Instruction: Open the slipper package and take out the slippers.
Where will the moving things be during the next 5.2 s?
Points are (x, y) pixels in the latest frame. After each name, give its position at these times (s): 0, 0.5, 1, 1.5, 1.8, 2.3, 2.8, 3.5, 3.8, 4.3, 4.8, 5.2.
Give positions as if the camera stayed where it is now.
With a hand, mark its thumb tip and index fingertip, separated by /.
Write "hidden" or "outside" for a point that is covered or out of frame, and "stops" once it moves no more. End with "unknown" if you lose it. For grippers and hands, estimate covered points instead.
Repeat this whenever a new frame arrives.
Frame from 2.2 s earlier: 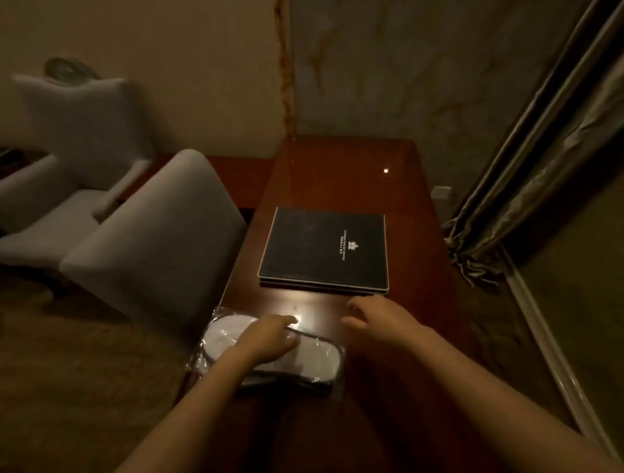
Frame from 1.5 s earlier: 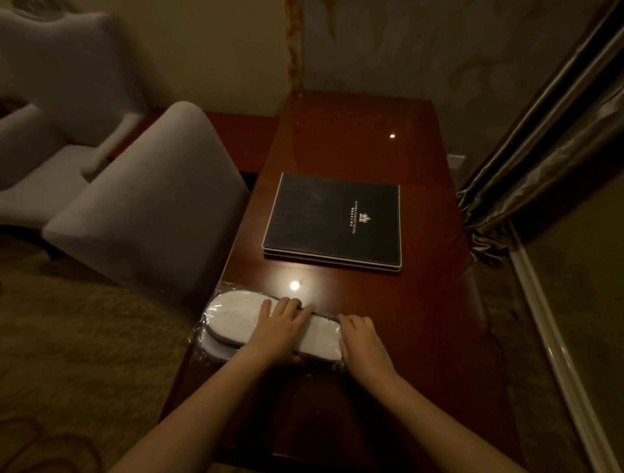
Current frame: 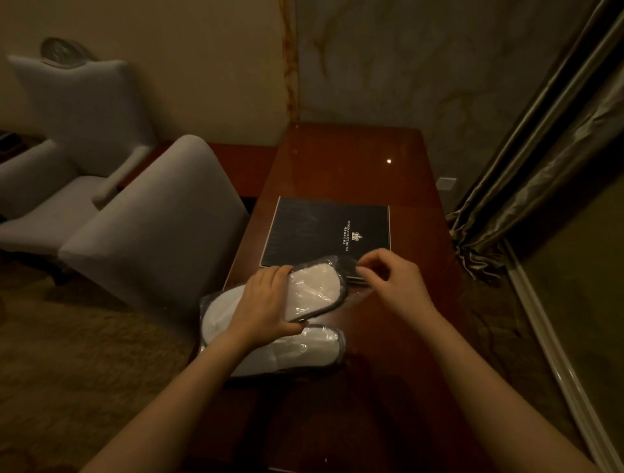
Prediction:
white slipper with dark trim: (278, 300) (303, 293) (336, 275) (383, 182) (370, 165) (356, 243) (349, 260) (362, 263) stops
stacked pair of white slippers: (278, 353) (278, 353) (278, 353) (278, 353) (278, 353) (278, 353) (278, 353) (281, 333) (288, 324) (292, 308) (283, 311) (289, 313)
clear plastic wrapper: (278, 299) (289, 295) (300, 279) (279, 255) (307, 257) (302, 275) (258, 276) stops
clear plastic wrapper: (276, 354) (276, 354) (276, 354) (276, 354) (276, 354) (276, 354) (276, 354) (281, 332) (288, 323) (295, 305) (295, 306) (288, 315)
left hand: (310, 323)/(294, 265) (309, 326)/(302, 257) (327, 311)/(316, 244) (292, 273)/(288, 238) (321, 280)/(303, 239) (335, 306)/(317, 256) (309, 383)/(315, 314) (344, 338)/(320, 281) (348, 327)/(321, 268) (338, 314)/(310, 255) (332, 318)/(303, 253) (342, 321)/(311, 251)
right hand: (356, 269)/(357, 265) (346, 258)/(349, 250) (335, 258)/(338, 242) (411, 164)/(411, 158) (406, 178)/(410, 169) (376, 273)/(380, 270) (367, 294)/(377, 295) (347, 289)/(346, 285) (358, 273)/(357, 270) (365, 262)/(368, 260) (364, 255)/(365, 246) (342, 250)/(343, 246)

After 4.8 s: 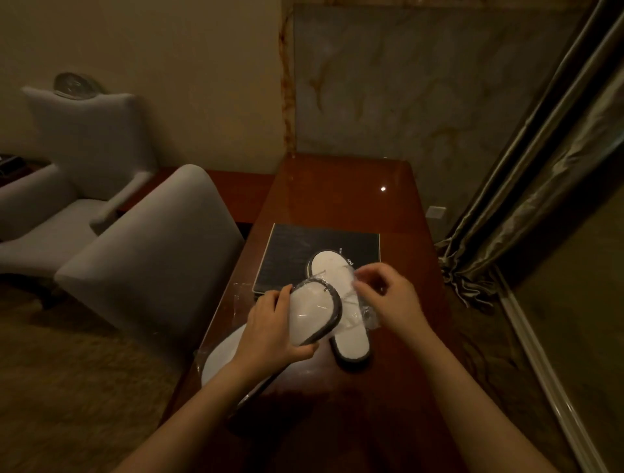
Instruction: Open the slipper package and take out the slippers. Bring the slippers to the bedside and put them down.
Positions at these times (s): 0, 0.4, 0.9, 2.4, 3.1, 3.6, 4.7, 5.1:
white slipper with dark trim: (346, 304) (346, 304) (346, 304) (346, 304) (371, 274) (397, 242) outside outside
stacked pair of white slippers: (273, 336) (278, 339) (282, 342) (383, 269) (395, 284) (403, 251) (21, 322) outside
clear plastic wrapper: (283, 332) (276, 339) (277, 342) (273, 363) (289, 352) (289, 352) (289, 352) hidden
left hand: (321, 344)/(293, 280) (330, 347)/(301, 278) (325, 362)/(305, 288) (314, 382)/(306, 332) (339, 311)/(321, 314) (342, 264)/(333, 265) outside outside
right hand: (351, 282)/(353, 274) (330, 277)/(331, 274) (330, 304)/(326, 288) (400, 270)/(402, 269) (408, 294)/(409, 294) (414, 264)/(413, 262) (58, 320)/(77, 309) outside

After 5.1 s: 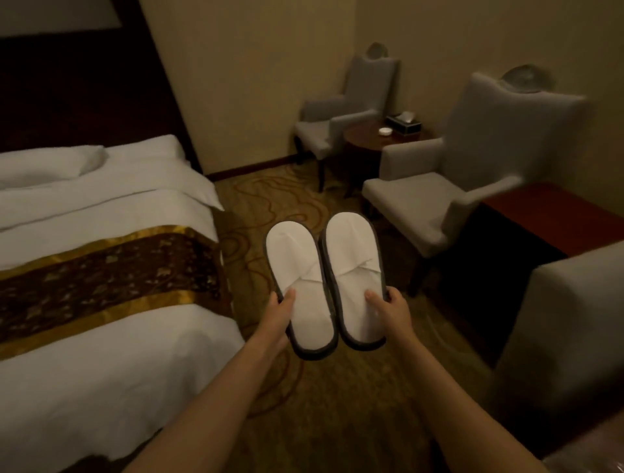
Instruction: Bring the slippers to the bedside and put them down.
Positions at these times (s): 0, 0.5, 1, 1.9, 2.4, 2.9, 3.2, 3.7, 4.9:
white slipper with dark trim: (302, 288) (265, 254) (250, 229) (237, 208) (251, 252) (255, 282) (257, 280) (249, 237) (128, 276)
stacked pair of white slippers: (355, 279) (307, 236) (282, 209) (246, 191) (253, 239) (244, 280) (243, 279) (243, 279) hidden
left hand: (294, 287)/(288, 285) (261, 258)/(256, 261) (247, 236)/(246, 241) (237, 214)/(235, 220) (253, 256)/(251, 262) (256, 287)/(251, 291) (258, 286)/(254, 290) (247, 253)/(241, 262) (126, 282)/(115, 288)
right hand: (367, 288)/(374, 288) (315, 240)/(321, 243) (290, 210)/(294, 213) (251, 187)/(251, 189) (256, 234)/(256, 236) (248, 274)/(248, 276) (251, 271)/(249, 271) (236, 227)/(226, 232) (113, 277)/(99, 287)

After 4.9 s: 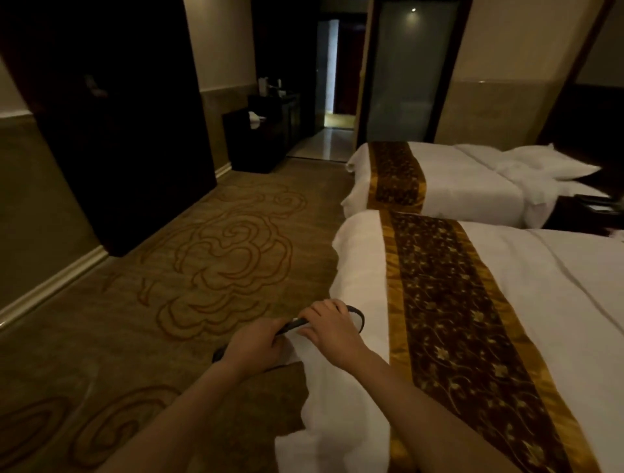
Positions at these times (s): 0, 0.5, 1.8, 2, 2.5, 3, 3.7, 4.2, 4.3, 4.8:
white slipper with dark trim: (293, 339) (259, 255) (304, 168) (313, 160) (343, 158) (374, 156) (411, 164) (440, 195) (441, 203) (442, 241)
left hand: (283, 336)/(291, 329) (251, 238)/(255, 237) (300, 156)/(303, 158) (309, 148)/(313, 150) (341, 147)/(344, 149) (374, 145)/(376, 148) (412, 156)/(413, 159) (438, 187)/(439, 191) (438, 199)/(439, 203) (434, 234)/(435, 235)
right hand: (299, 327)/(301, 316) (263, 236)/(266, 234) (306, 156)/(308, 157) (315, 150)/(317, 150) (346, 148)/(348, 150) (378, 147)/(381, 148) (417, 156)/(418, 157) (439, 182)/(450, 183) (438, 196)/(448, 199) (439, 237)/(443, 243)

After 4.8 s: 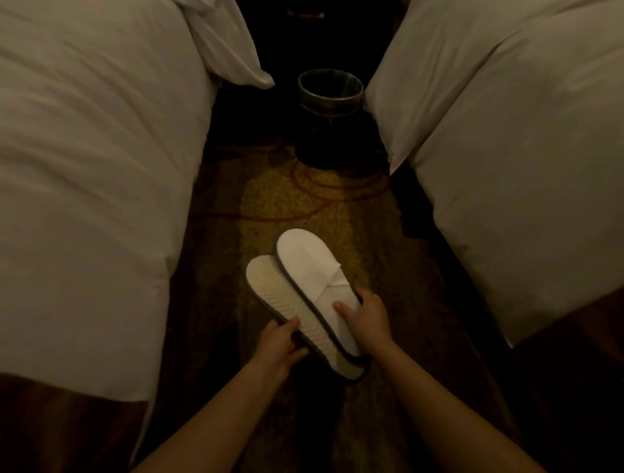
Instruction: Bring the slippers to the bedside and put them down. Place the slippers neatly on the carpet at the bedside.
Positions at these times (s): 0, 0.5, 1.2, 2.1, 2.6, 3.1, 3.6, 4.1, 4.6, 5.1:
white slipper with dark trim: (320, 291) (336, 285) (338, 287) (338, 287) (338, 287) (341, 283) (337, 271) (336, 259) stops
white slipper with dark trim: (297, 314) (302, 353) (323, 327) (339, 359) (338, 360) (338, 360) (338, 360) (338, 360) (339, 362) (458, 334)
left hand: (297, 318)/(296, 313) (288, 345)/(288, 341) (293, 299)/(285, 304) (292, 347)/(283, 337) (291, 296)/(287, 283) (301, 292)/(296, 277) (302, 289)/(297, 290) (287, 316)/(290, 316) (283, 355)/(274, 344) (435, 297)/(384, 268)
right hand: (334, 301)/(352, 292) (350, 283)/(362, 260) (362, 338)/(353, 322) (379, 347)/(397, 338) (397, 318)/(393, 318) (387, 305)/(382, 301) (367, 279)/(371, 264) (393, 309)/(390, 311) (402, 354)/(402, 332) outside/(623, 347)

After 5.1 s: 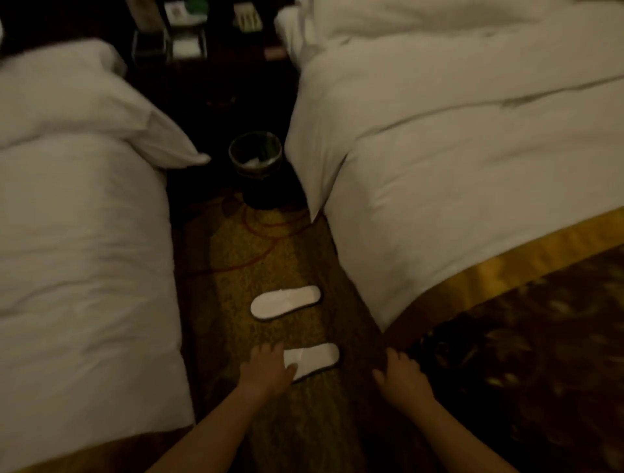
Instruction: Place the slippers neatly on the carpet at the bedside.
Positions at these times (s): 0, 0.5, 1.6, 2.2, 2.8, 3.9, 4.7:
left hand: (296, 360)/(283, 341) (573, 297)/(496, 258) unknown
right hand: (373, 366)/(384, 351) outside unknown

